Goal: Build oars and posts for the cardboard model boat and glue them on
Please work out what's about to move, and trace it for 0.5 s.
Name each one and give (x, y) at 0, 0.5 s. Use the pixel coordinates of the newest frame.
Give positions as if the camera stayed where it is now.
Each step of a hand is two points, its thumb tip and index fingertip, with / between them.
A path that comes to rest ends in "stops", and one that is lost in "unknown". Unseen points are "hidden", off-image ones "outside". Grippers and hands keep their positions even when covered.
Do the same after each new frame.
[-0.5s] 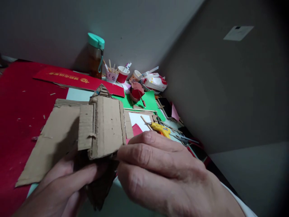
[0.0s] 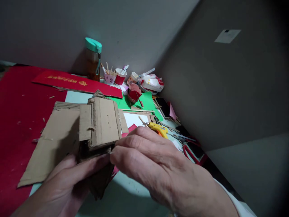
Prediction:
left hand: (98, 150)/(102, 138) (110, 155)/(99, 131)
right hand: (126, 160)/(110, 170) (126, 163)/(132, 162)

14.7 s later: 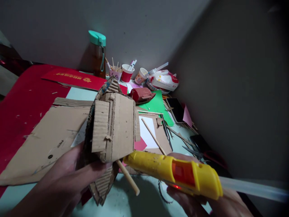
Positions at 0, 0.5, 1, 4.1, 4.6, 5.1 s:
brown cardboard model boat: hidden hidden hidden hidden (96, 115) (80, 108)
short wooden post: hidden hidden hidden hidden (94, 126) (78, 113)
yellow hot glue gun: hidden (171, 173) hidden (166, 148) (155, 138) (158, 138)

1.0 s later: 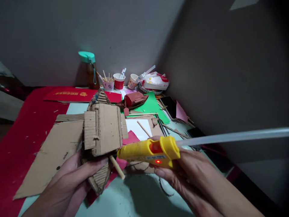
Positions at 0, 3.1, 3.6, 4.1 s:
brown cardboard model boat: hidden hidden (94, 125) (79, 122)
short wooden post: hidden hidden (93, 135) (78, 126)
yellow hot glue gun: hidden (154, 145) (148, 138) (152, 138)

